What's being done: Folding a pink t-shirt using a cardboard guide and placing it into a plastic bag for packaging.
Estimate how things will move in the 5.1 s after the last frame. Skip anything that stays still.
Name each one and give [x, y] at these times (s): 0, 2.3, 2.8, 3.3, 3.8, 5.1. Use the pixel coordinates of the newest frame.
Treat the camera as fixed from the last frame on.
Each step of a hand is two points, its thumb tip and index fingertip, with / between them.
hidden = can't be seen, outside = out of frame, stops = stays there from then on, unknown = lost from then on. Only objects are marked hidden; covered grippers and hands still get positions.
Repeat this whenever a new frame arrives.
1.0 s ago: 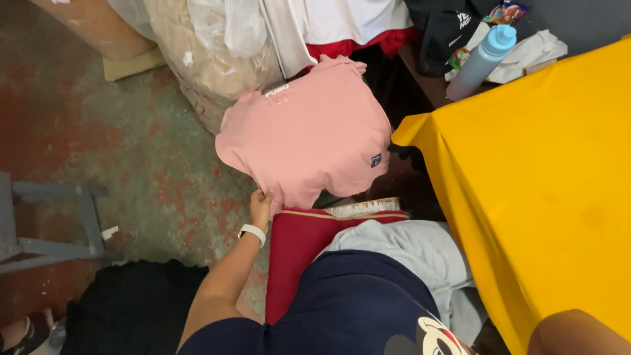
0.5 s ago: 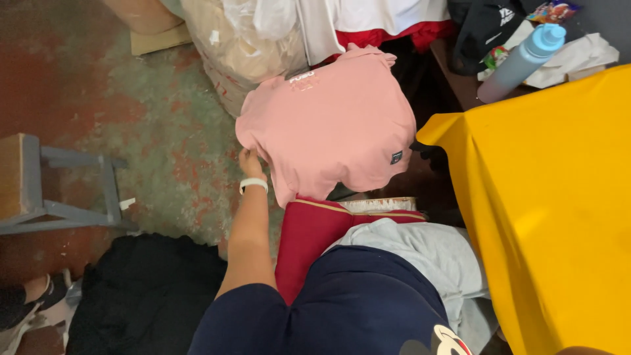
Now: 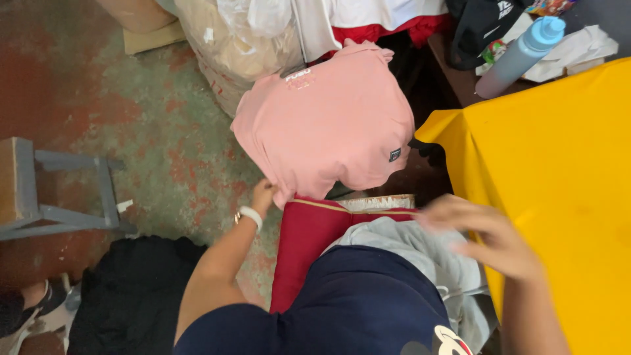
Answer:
pink t-shirt: [323, 123] outside outside outside outside outside
left hand: [275, 184]/[272, 179] outside outside outside outside [466, 214]/[460, 208]
right hand: [426, 229]/[408, 218] outside outside outside outside outside

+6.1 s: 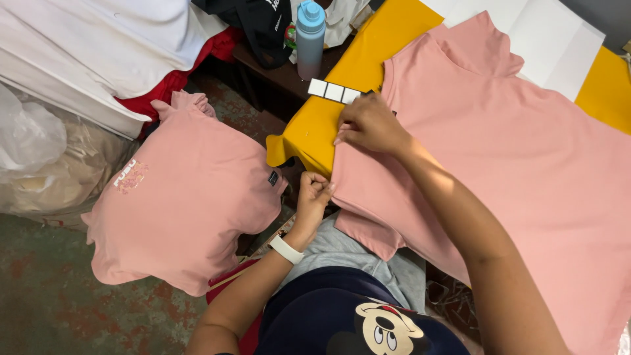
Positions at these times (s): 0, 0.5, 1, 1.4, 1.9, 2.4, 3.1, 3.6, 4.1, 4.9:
pink t-shirt: [493, 168] [501, 176] [510, 168] [491, 156] [485, 162] [487, 150] [490, 151] [482, 160] [496, 172] [491, 172]
left hand: [332, 184]/[322, 180] [348, 184]/[342, 151] [405, 76]/[398, 52] [397, 51]/[392, 40] [396, 46]/[393, 42] [398, 46]/[392, 42] [387, 65]/[386, 43] [320, 184]/[309, 170] [344, 184]/[351, 159] [451, 291]/[462, 279]
right hand: [339, 135]/[347, 127] [406, 112]/[401, 96] [431, 42]/[423, 27] [423, 27]/[427, 26] outside/[499, 1] [424, 22]/[421, 24] [446, 36]/[447, 32] [399, 65]/[392, 54] [458, 143]/[453, 121] outside

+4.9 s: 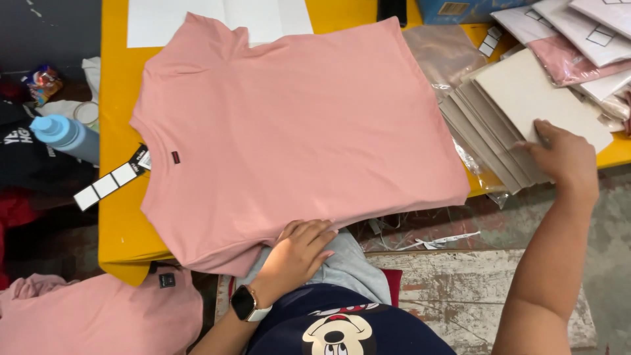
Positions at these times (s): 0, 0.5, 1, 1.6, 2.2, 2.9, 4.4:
pink t-shirt: [301, 138] [301, 138] [301, 138] [301, 138] [290, 133] [292, 132] [313, 117]
cardboard folding guide sheet: [537, 101] [348, 168] [323, 153] [228, 147] [223, 147] [222, 144] [234, 121]
left hand: [333, 251]/[335, 233] [277, 196]/[269, 171] [252, 211]/[249, 200] [155, 213]/[146, 210] [245, 265]/[230, 237] [257, 269]/[246, 241] [193, 119]/[197, 125]
right hand: [520, 141]/[536, 126] [357, 203]/[352, 181] [339, 125]/[342, 104] [219, 120]/[209, 97] [224, 197]/[196, 173] [215, 191]/[192, 173] [245, 156]/[220, 156]

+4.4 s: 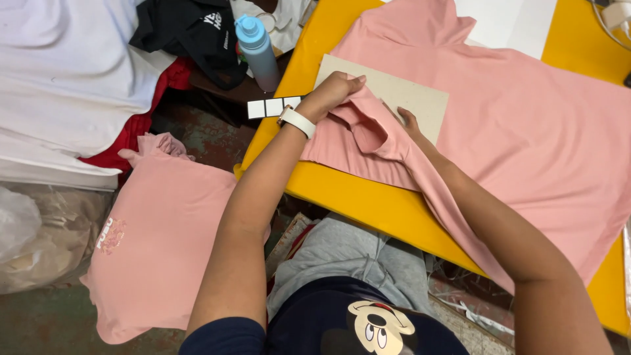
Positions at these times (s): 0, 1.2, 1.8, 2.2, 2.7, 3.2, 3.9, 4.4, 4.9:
pink t-shirt: [473, 143] [464, 135] [465, 128] [482, 125] [471, 123] [474, 120] [472, 120] [476, 128] [481, 129]
cardboard folding guide sheet: [394, 104] [332, 67] stops
left hand: [364, 83]/[360, 89] [365, 82]/[363, 91] [364, 83]/[357, 88] [373, 69]/[370, 83] [372, 70]/[374, 73] [363, 92]/[376, 77] [361, 84]/[369, 76] [298, 114]/[281, 90] [298, 148]/[266, 120]
right hand: [397, 148]/[374, 135] [611, 203]/[611, 215] [596, 175]/[616, 153] [423, 101]/[428, 89] [388, 78]/[383, 75] [378, 76]/[384, 65] [381, 81]/[374, 81] [365, 107]/[364, 79] [366, 106]/[366, 78]

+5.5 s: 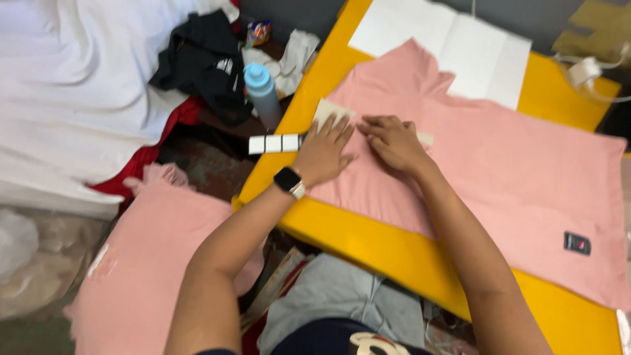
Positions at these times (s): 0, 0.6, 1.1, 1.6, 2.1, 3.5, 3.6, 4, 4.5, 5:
pink t-shirt: [468, 173] [448, 164] [458, 195] [463, 201] [447, 193] [466, 200] [461, 198] [456, 199] [445, 194] [442, 192]
left hand: [355, 154]/[352, 125] [350, 153]/[348, 124] [337, 140]/[347, 127] [335, 114]/[335, 95] [378, 154]/[369, 121] [357, 120]/[365, 120] [365, 124]/[360, 110] [361, 147]/[361, 116] [349, 138]/[341, 109] [352, 140]/[339, 107]
right hand: [371, 138]/[357, 126] [398, 48]/[400, 45] [336, 217]/[345, 212] [333, 222]/[344, 215] [535, 155]/[516, 135] [425, 159]/[423, 148] [420, 156]/[430, 135] [484, 158]/[480, 137] [586, 193]/[583, 178] [575, 178]/[600, 172]

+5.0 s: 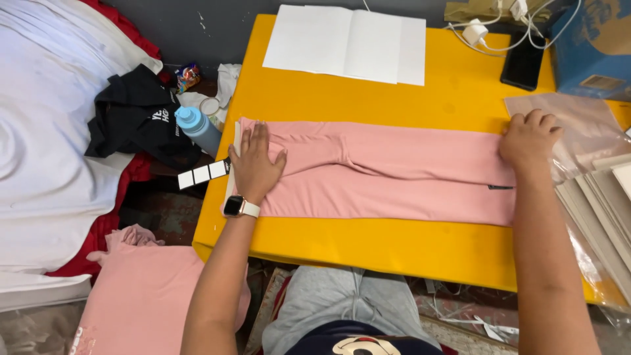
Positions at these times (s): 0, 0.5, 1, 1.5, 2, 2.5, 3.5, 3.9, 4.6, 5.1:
pink t-shirt: [385, 173] [383, 180] [384, 174] [380, 173] [384, 173] [384, 175] [384, 178] [384, 177] [370, 177] [383, 175]
left hand: [284, 151]/[264, 124] [285, 154]/[266, 131] [286, 155]/[266, 137] [266, 150]/[264, 140] [257, 120]/[258, 117] [245, 125]/[249, 118] [247, 130]/[242, 131] [245, 124]/[246, 121] [218, 209]/[192, 197] [283, 162]/[268, 141]
right hand: [497, 125]/[516, 113] [339, 125]/[347, 130] [424, 141]/[426, 123] [346, 145]/[334, 131] [266, 168]/[258, 151] [265, 167]/[258, 150] [265, 168]/[256, 150] [262, 171]/[252, 153] [261, 177]/[252, 161] [339, 148]/[314, 127]

